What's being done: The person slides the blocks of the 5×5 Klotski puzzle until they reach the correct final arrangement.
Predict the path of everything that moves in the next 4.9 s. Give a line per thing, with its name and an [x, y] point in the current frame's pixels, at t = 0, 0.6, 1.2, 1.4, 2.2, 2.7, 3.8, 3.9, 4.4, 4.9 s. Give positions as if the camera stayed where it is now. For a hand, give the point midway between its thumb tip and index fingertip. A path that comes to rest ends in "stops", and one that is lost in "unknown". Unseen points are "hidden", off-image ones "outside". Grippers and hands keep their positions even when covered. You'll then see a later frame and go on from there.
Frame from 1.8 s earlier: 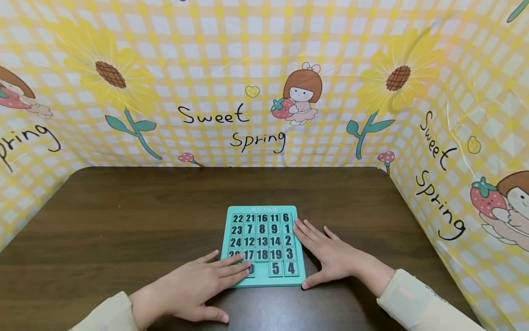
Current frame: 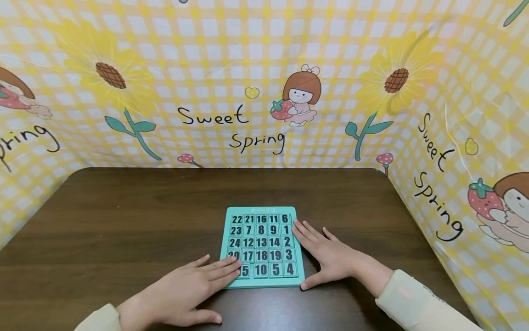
number 20 tile: [234, 257] [234, 257] [234, 257] [233, 260] [232, 272] stops
number 24 tile: [235, 243] [235, 243] [235, 243] [235, 243] [235, 243] [234, 244] [233, 257] stops
number 23 tile: [236, 231] [236, 231] [236, 231] [236, 231] [236, 231] [236, 231] [236, 231] [236, 231] [235, 236] [235, 242]
left hand: [225, 291] [227, 280] [223, 274] unknown

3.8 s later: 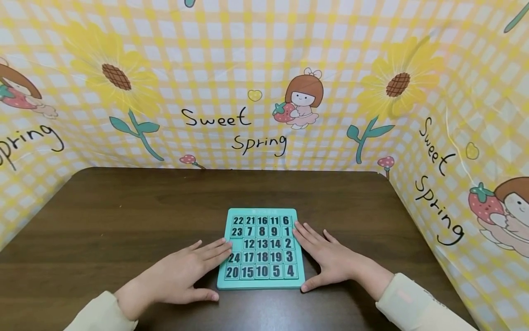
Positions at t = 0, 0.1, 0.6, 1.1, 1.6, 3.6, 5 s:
number 23 tile: [237, 233] [237, 233] [237, 238] [236, 243] [236, 244] [236, 244] hidden

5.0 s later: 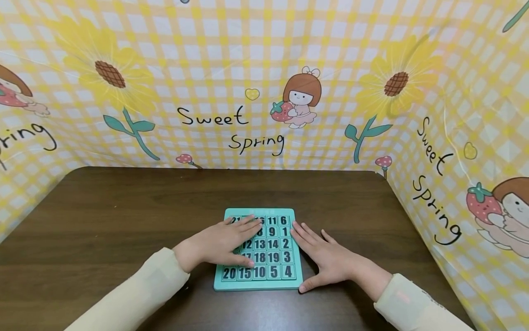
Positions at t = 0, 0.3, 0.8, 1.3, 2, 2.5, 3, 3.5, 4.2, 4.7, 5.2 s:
number 16 tile: [260, 221] [256, 221] [248, 221] stops
number 11 tile: [272, 221] [272, 221] [272, 221] [272, 220] [260, 221] hidden hidden hidden [260, 220] stops
number 6 tile: [283, 221] [283, 221] [283, 221] [283, 221] [283, 221] [283, 221] [277, 220] [271, 220] stops
number 1 tile: [285, 232] [285, 232] [285, 232] [285, 232] [285, 232] [285, 232] [285, 232] [285, 232] [284, 225] [284, 220] [284, 220]

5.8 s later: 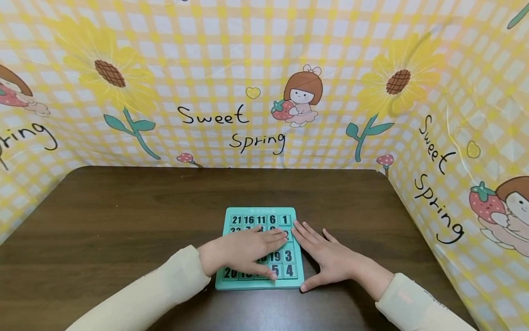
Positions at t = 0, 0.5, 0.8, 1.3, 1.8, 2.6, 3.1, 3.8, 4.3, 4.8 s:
number 3 tile: [288, 257] [288, 257] [288, 256] [288, 251] [287, 243] stops
number 4 tile: [289, 270] [289, 270] [289, 270] [289, 270] [289, 270] [288, 262] [288, 256] stops
number 5 tile: [275, 270] [275, 270] [275, 270] [275, 270] [275, 270] [275, 270] [275, 270] [275, 272] [288, 272] [289, 271]
left hand: [273, 255] [273, 254] [275, 272] [274, 274] [272, 263] [277, 289] [274, 272] [264, 290] [277, 289] [259, 286]

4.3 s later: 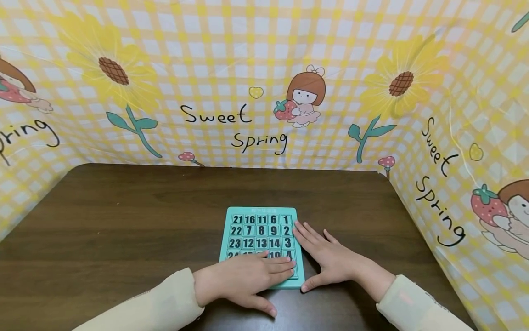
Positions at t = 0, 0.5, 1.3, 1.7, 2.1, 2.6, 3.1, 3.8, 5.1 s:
number 20 tile: hidden hidden hidden hidden hidden hidden hidden [233, 271] [246, 270]
left hand: [278, 289] [260, 286] unknown

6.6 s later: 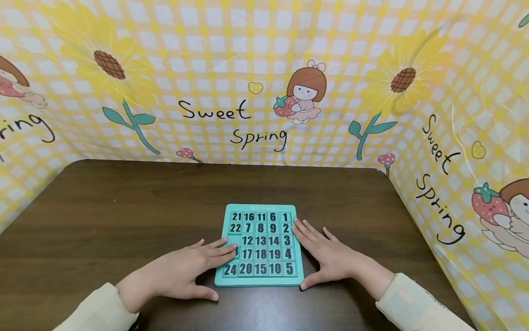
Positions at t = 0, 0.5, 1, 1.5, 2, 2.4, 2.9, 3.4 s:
number 22 tile: [236, 228] [236, 228] [235, 228] [235, 241] stops
number 21 tile: [236, 216] [236, 216] [236, 216] [236, 216] [237, 216] [236, 221] [235, 229] [235, 229]
left hand: [221, 272] [223, 260] [225, 254] [223, 264] [224, 249] unknown

